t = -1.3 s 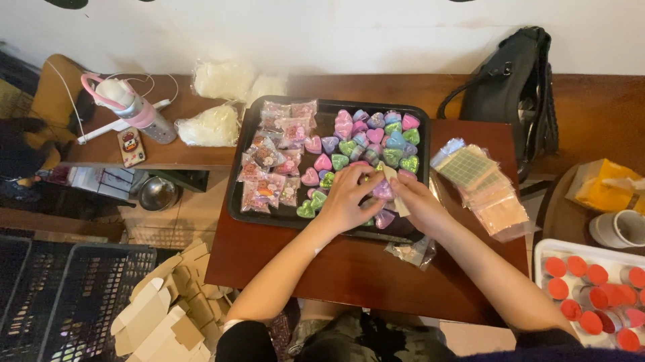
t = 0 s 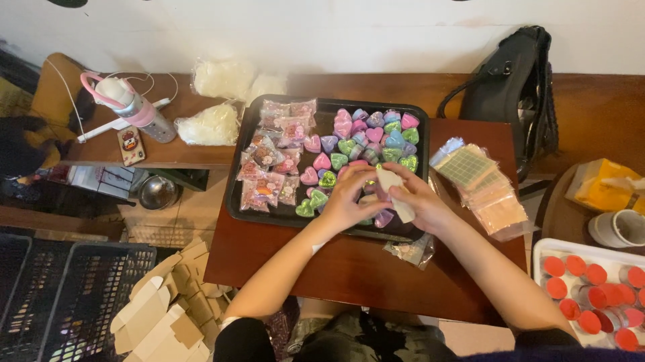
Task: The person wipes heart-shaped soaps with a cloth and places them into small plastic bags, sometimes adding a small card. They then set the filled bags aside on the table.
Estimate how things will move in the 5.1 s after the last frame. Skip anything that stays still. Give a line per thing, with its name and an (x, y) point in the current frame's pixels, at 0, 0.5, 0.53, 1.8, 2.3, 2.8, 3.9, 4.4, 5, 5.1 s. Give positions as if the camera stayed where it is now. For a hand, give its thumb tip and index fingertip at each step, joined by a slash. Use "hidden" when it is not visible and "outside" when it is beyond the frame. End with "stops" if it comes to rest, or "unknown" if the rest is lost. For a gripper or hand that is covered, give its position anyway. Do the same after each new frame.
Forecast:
small beige cloth: (395, 193) (421, 168) (422, 166) (399, 177) (393, 198) (397, 204) (393, 198) stops
purple heart-shaped soap: (380, 191) (334, 192) (334, 193) hidden hidden hidden hidden hidden hidden hidden
pink-lilac heart-shaped soap: (383, 218) (383, 218) (383, 218) (374, 180) (384, 188) (387, 195) (382, 192) (373, 182) stops
left hand: (388, 208)/(381, 176) (352, 192)/(352, 158) (350, 195)/(352, 161) (376, 198)/(377, 169) (385, 205)/(383, 176) (386, 208)/(387, 166) (384, 205)/(380, 173) (379, 194)/(367, 164) (375, 195)/(375, 166) (374, 197)/(377, 169)
right hand: (393, 189)/(383, 165) (421, 163)/(414, 154) (418, 166)/(412, 158) (385, 197)/(398, 160) (400, 174)/(379, 166) (397, 175)/(378, 182) (393, 180)/(379, 170) (394, 180)/(378, 164) (391, 180)/(379, 171) (390, 180)/(381, 172)

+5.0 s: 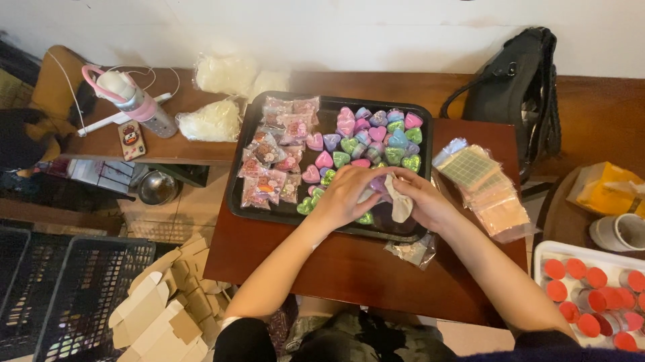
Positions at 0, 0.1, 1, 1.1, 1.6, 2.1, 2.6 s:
small beige cloth: (399, 201) (398, 201) (413, 170) (427, 163) (442, 196) (441, 213) (441, 213)
pink-lilac heart-shaped soap: (379, 184) (379, 184) (324, 188) (328, 187) stops
stack of patterned plastic bags: (484, 188) (484, 188) (484, 188) (484, 188) (484, 188) (484, 188) (497, 180)
left hand: (380, 195)/(382, 166) (379, 196)/(383, 168) (337, 193)/(331, 162) (339, 180)/(332, 157) (393, 244)/(396, 230) (398, 237)/(389, 231) (410, 241)/(397, 228)
right hand: (396, 179)/(384, 170) (396, 180)/(386, 171) (420, 167)/(415, 157) (432, 178)/(429, 144) (446, 193)/(455, 190) (428, 203)/(428, 199) (474, 166)/(487, 146)

